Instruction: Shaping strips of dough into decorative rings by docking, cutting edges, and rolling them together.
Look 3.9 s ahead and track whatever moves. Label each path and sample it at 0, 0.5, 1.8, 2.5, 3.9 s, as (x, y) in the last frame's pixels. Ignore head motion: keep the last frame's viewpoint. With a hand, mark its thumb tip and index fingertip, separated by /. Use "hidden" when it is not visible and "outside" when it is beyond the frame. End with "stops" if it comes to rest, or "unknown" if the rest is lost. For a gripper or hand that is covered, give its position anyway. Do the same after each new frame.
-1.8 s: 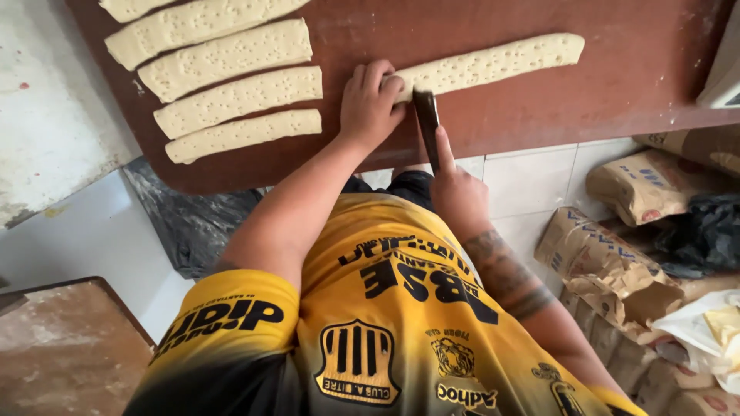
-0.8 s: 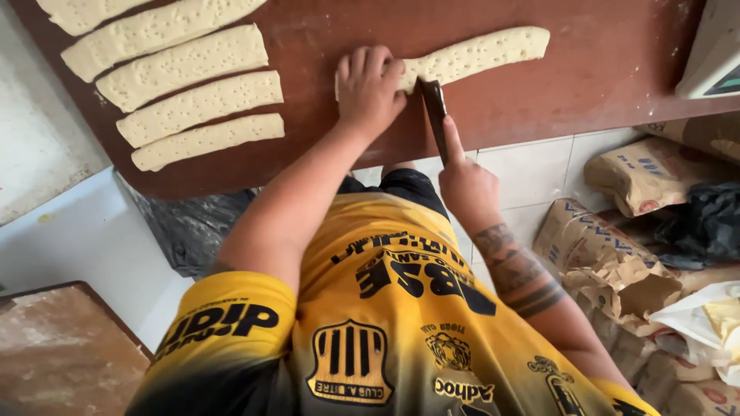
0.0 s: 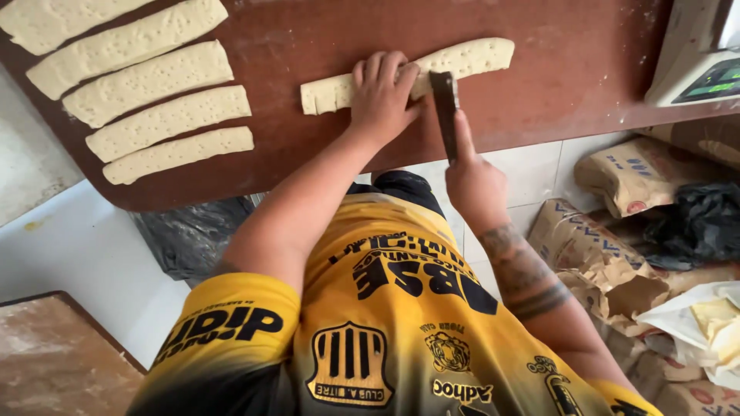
metal cleaver: (445, 110) (465, 108) (494, 124) (532, 125) (593, 50)
docked dough piece: (419, 76) (412, 76) (409, 76) (410, 79) (406, 128)
left hand: (421, 99)/(414, 72) (447, 96)/(441, 65) (454, 80)/(464, 58) (482, 90)/(484, 45) (381, 60)/(383, 34)
right hand: (459, 169)/(462, 114) (480, 162)/(488, 109) (528, 174)/(523, 120) (558, 164)/(577, 118) (445, 83)/(446, 70)

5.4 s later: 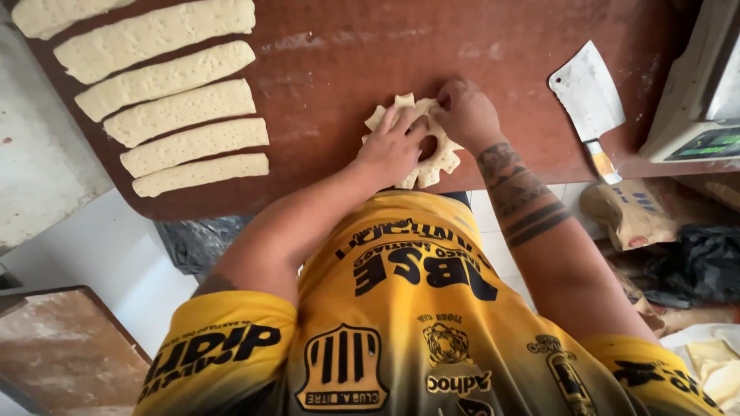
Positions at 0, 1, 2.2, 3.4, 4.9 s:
metal cleaver: (590, 102) (590, 102) (590, 102) (563, 161) (385, 185)
docked dough piece: (425, 150) (507, 69) (530, 72) stops
docked dough piece: outside outside (415, 132) (424, 108) (454, 112)
left hand: (419, 150)/(416, 137) (507, 43)/(511, 1) (344, 155)/(343, 132) (336, 170)/(332, 140) (340, 171)/(345, 163)
right hand: (436, 115)/(442, 100) (563, 58)/(576, 55) (501, 138)/(506, 122) (547, 210)/(565, 203) (377, 250)/(383, 208)

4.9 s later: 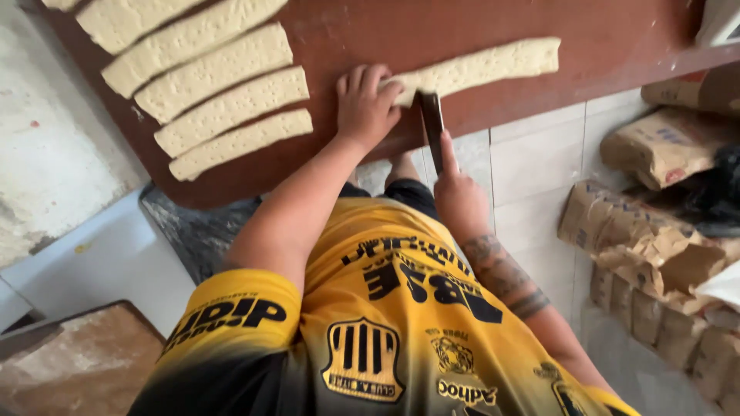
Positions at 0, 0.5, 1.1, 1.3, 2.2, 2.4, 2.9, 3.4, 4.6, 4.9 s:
metal cleaver: (432, 125) (456, 115) (486, 110) (512, 121) (547, 111) (568, 104) (588, 107) (589, 104) outside outside
docked dough piece: (468, 69) (471, 68) (470, 72) (476, 71) (480, 75) (473, 74) (483, 72) (472, 76) (451, 80) (436, 59)
left hand: (391, 106)/(398, 92) (426, 100)/(428, 82) (444, 91)/(454, 71) (467, 99)/(468, 72) (498, 83)/(515, 60) (525, 88)/(529, 57) (534, 80)/(548, 54) (526, 79)/(542, 48) (368, 105)/(353, 94) (413, 15)/(419, 5)
right hand: (445, 184)/(446, 135) (469, 170)/(472, 124) (500, 166)/(504, 118) (524, 170)/(532, 127) (565, 161)/(564, 111) (582, 154)/(587, 111) (604, 155)/(608, 111) (611, 153)/(608, 107) (540, 74)/(554, 60) (459, 11)/outside

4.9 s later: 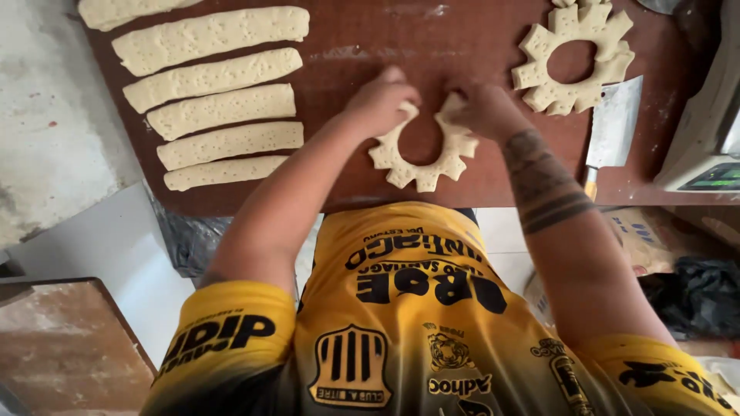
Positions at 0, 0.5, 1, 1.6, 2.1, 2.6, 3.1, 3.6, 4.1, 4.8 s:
metal cleaver: (613, 129) (613, 129) (613, 129) (613, 129) (613, 129) (613, 129) (613, 129) (613, 129) (613, 129) (619, 172)
docked dough piece: (423, 153) (426, 149) (426, 152) (434, 151) (437, 152) (437, 150) (438, 152) (432, 153) stops
left hand: (410, 114)/(418, 106) (431, 123)/(440, 105) (432, 116)/(436, 113) (436, 127)/(437, 123) (437, 124)/(445, 119) (439, 148)/(438, 143) (433, 131)/(441, 118) (440, 113)/(436, 113) (375, 137)/(386, 115) (393, 130)/(405, 115)
right hand: (453, 117)/(447, 87) (442, 130)/(448, 106) (433, 122)/(446, 112) (446, 120)/(455, 118) (445, 119)/(460, 116) (445, 115)/(462, 113) (446, 113)/(458, 107) (441, 108)/(458, 110) (513, 114)/(519, 104) (570, 212)/(584, 204)

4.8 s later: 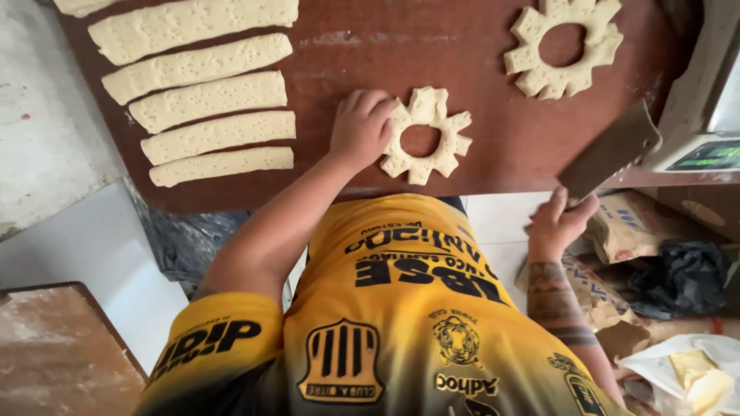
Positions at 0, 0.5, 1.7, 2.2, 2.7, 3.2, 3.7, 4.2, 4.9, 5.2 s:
metal cleaver: (608, 153) (451, 72) (501, 59) (549, 162) (556, 132) stops
docked dough piece: (423, 138) (416, 140) (420, 134) (421, 136) (419, 137) (406, 135) (414, 136) outside outside outside
left hand: (385, 117)/(397, 102) (403, 123)/(414, 102) (391, 100)/(402, 75) (382, 123)/(385, 108) (432, 97)/(431, 102) (396, 158)/(362, 165) (425, 151)/(401, 151) outside (288, 195)/(284, 186) (168, 170)/(144, 169)
right hand: (563, 193)/(576, 185) (442, 115)/(448, 118) (480, 110)/(481, 108) (551, 197)/(562, 177) (575, 161)/(581, 137) (432, 108)/(431, 79) (441, 118)/(436, 99) outside (471, 158)/(473, 149) (313, 154)/(321, 142)

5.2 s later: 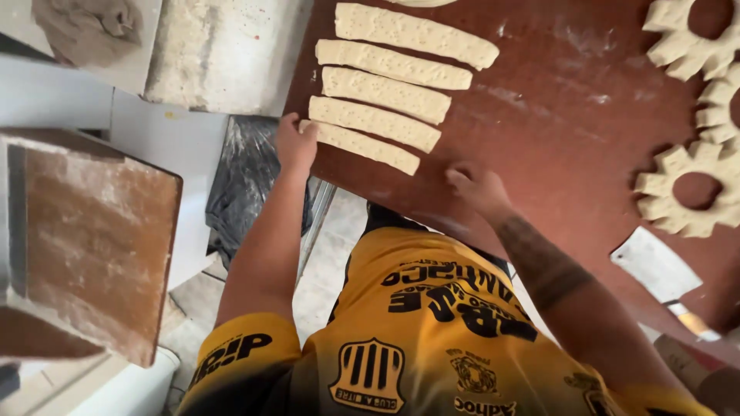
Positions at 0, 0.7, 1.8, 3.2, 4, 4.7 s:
metal cleaver: (659, 269) (659, 269) (537, 283) (517, 232) (552, 244) (592, 279)
narrow docked dough strip: (361, 144) (492, 196) (538, 205) (545, 208) (538, 208) (533, 202)
left hand: (317, 126)/(297, 117) (453, 187)/(452, 171) (474, 190)/(484, 178) (508, 203)/(517, 199) (535, 223)/(553, 211) (550, 228)/(568, 216)
right hand: (446, 172)/(452, 167) (548, 228)/(567, 220) (516, 316)/(532, 300) (504, 280)/(531, 246) (542, 292)/(571, 258) (587, 324)/(615, 293)

